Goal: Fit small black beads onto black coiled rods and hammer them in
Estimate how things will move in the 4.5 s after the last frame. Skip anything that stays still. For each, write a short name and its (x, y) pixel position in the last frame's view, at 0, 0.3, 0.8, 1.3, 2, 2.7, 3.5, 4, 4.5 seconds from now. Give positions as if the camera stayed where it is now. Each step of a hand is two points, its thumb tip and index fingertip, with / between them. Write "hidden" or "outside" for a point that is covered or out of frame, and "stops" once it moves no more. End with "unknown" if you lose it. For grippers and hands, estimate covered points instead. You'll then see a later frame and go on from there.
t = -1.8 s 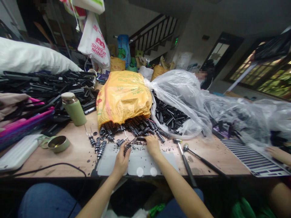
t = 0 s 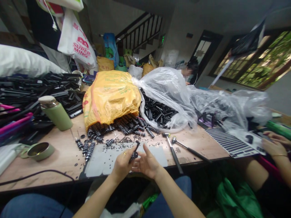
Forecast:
long-handled hammer with yellow tip: (174, 153) (174, 153) (174, 153) (174, 153) (173, 152) (158, 161) (167, 152) (168, 154) (168, 154)
black coiled rod: (134, 156) (138, 156) (128, 154) (129, 159) (140, 155) (141, 155) (133, 182) hidden hidden
black plastic strip: (135, 151) (136, 153) (131, 156) (132, 159) (142, 154) (143, 154) (134, 184) hidden hidden
left hand: (134, 155)/(137, 146) (135, 157)/(138, 147) (130, 143)/(132, 142) (133, 145)/(135, 146) (137, 159)/(143, 152) (143, 165)/(144, 154) (126, 145)/(126, 141) (112, 125)/(111, 129) (118, 136)/(119, 133)
right hand: (143, 145)/(133, 154) (140, 146)/(135, 152) (131, 170)/(132, 141) (129, 174)/(130, 143) (163, 152)/(168, 147) (163, 171)/(160, 175) (168, 156)/(170, 161) (158, 121)/(159, 119) (142, 142)/(139, 142)

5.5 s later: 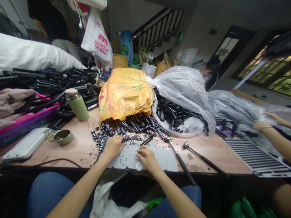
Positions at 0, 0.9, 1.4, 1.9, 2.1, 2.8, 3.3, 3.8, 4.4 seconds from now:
black coiled rod: (125, 139) (136, 145) (128, 150) (109, 143) (102, 141) (93, 136) (93, 141) (93, 141) (84, 133)
left hand: (125, 142)/(124, 138) (140, 145)/(141, 143) (134, 151)/(136, 145) (112, 142)/(113, 138) (110, 143)/(111, 138) (101, 134)/(102, 132) (120, 151)/(127, 142) (112, 145)/(115, 140) (93, 139)/(97, 137)
right hand: (138, 154)/(136, 152) (150, 143)/(148, 145) (138, 145)/(137, 145) (116, 134)/(117, 135) (116, 134)/(116, 136) (114, 135)/(114, 136) (126, 146)/(125, 146) (122, 136)/(122, 136) (93, 121)/(91, 121)

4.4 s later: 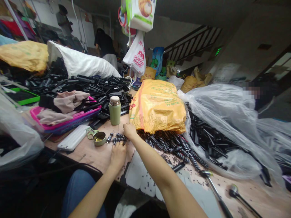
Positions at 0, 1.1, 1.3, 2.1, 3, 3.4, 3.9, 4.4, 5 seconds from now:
black coiled rod: hidden hidden hidden hidden hidden hidden hidden (149, 165) (148, 174)
left hand: (124, 147)/(127, 145) (130, 135)/(131, 134) (134, 140)/(132, 140) (146, 155)/(149, 145) (137, 158)/(136, 155) (129, 139)/(130, 141) (130, 141)/(133, 141) (154, 170)/(157, 168) (154, 176)/(153, 170)
right hand: (125, 127)/(123, 127) (171, 160)/(169, 160) (168, 165)/(166, 166) (157, 155)/(155, 155) (150, 150)/(149, 148) (149, 153)/(148, 153) (148, 152)/(147, 152) (158, 160)/(158, 155) (155, 170)/(156, 165)

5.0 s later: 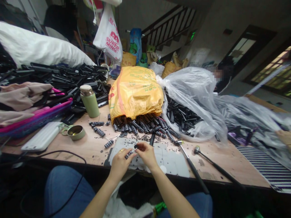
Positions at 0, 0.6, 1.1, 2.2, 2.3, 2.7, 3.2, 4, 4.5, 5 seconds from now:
black coiled rod: (129, 154) (122, 156) (110, 152) (120, 150) (124, 150) (137, 151) (143, 148) (113, 150) (120, 148) (126, 152)
left hand: (134, 154)/(134, 150) (125, 154)/(126, 148) (115, 151)/(116, 147) (124, 149)/(124, 143) (128, 150)/(128, 144) (140, 151)/(141, 145) (145, 148)/(146, 141) (117, 148)/(117, 144) (125, 146)/(125, 141) (131, 150)/(130, 145)
right hand: (136, 149)/(136, 145) (130, 153)/(125, 150) (122, 139)/(120, 137) (126, 146)/(123, 143) (130, 148)/(126, 144) (143, 149)/(140, 145) (153, 149)/(150, 141) (119, 128)/(119, 129) (141, 144)/(138, 144) (141, 151)/(139, 151)

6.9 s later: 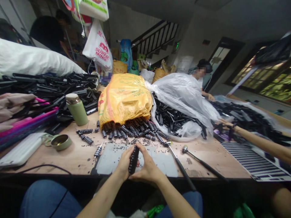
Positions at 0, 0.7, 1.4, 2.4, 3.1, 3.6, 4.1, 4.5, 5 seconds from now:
long-handled hammer with yellow tip: (179, 163) (179, 163) (162, 173) (151, 168) (174, 161) (181, 166) stops
black plastic strip: (135, 160) (144, 160) (144, 158) hidden (145, 197) hidden hidden hidden hidden
black coiled rod: (132, 160) (143, 161) (142, 159) hidden (143, 195) hidden hidden hidden hidden
black coiled rod: hidden hidden hidden hidden hidden hidden (134, 141) (141, 147) (141, 163)
black plastic strip: hidden hidden hidden hidden hidden hidden (153, 130) (145, 156) (146, 165)
left hand: (136, 148)/(137, 148) (145, 162)/(148, 153) (139, 162)/(146, 156) (149, 169)/(148, 152) (133, 145)/(132, 139) (127, 132)/(125, 129) (138, 143)/(136, 139) (148, 148)/(145, 148) (145, 148)/(147, 149)
right hand: (131, 179)/(137, 145) (142, 170)/(146, 151) (165, 173)/(163, 182) (152, 169)/(148, 174) (175, 163)/(177, 169) (168, 132)/(167, 131) (152, 140)/(152, 139) (146, 168)/(148, 141) (142, 187)/(151, 148)

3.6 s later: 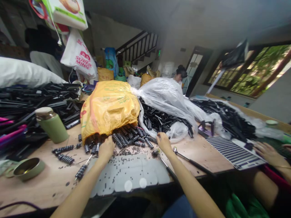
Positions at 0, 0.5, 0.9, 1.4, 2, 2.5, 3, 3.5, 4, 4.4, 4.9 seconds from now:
long-handled hammer with yellow tip: (168, 169) (168, 169) (168, 169) (168, 169) (168, 169) (168, 169) (166, 170) (154, 174) (140, 186) (166, 164) (165, 169)
black coiled rod: hidden (121, 153) (128, 159) (128, 178) (132, 177) (133, 176) (136, 170) hidden hidden hidden hidden
black plastic strip: hidden (141, 137) (133, 168) (133, 179) (135, 176) (135, 174) (139, 169) hidden hidden hidden hidden
left hand: (113, 143)/(112, 140) (125, 154)/(124, 150) (134, 159)/(133, 159) (131, 160)/(134, 160) (136, 162)/(137, 160) (137, 167)/(138, 161) (133, 173)/(138, 166) (145, 184)/(142, 166) (141, 181)/(141, 165) (123, 143)/(118, 140) (124, 142)/(124, 137)
right hand: (157, 136)/(156, 136) (141, 148)/(140, 147) (135, 181)/(134, 151) (129, 207)/(137, 158) (130, 201)/(138, 159) (129, 193)/(137, 161) (165, 167)/(165, 172) (154, 172)/(154, 183) (138, 183)/(138, 191) (163, 161)/(164, 166) (158, 133)/(160, 132)

